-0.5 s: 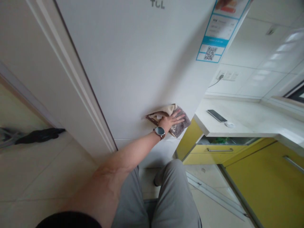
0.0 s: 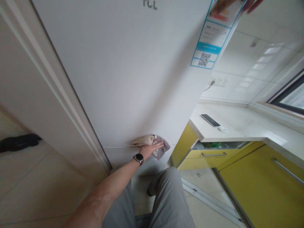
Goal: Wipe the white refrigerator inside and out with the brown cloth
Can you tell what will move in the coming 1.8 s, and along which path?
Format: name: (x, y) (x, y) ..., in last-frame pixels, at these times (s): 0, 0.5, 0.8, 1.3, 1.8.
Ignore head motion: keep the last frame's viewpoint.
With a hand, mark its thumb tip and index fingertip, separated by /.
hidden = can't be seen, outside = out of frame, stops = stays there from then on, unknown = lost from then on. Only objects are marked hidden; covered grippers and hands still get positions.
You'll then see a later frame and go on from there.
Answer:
brown patterned cloth: (155, 134) (146, 140) (144, 106) (186, 1) outside

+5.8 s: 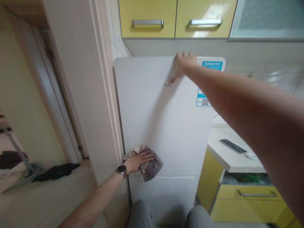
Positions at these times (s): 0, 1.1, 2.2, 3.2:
brown patterned cloth: (145, 162) (154, 79) (157, 113) (158, 121)
left hand: (140, 167)/(154, 159) (163, 94)/(157, 70) (164, 121)/(163, 104) (165, 130)/(166, 113)

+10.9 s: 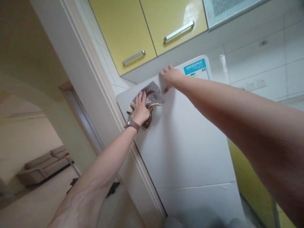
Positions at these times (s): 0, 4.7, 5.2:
brown patterned cloth: (146, 103) (172, 194) (176, 179)
left hand: (152, 107)/(145, 91) (169, 195)/(181, 188) (172, 178)/(185, 173)

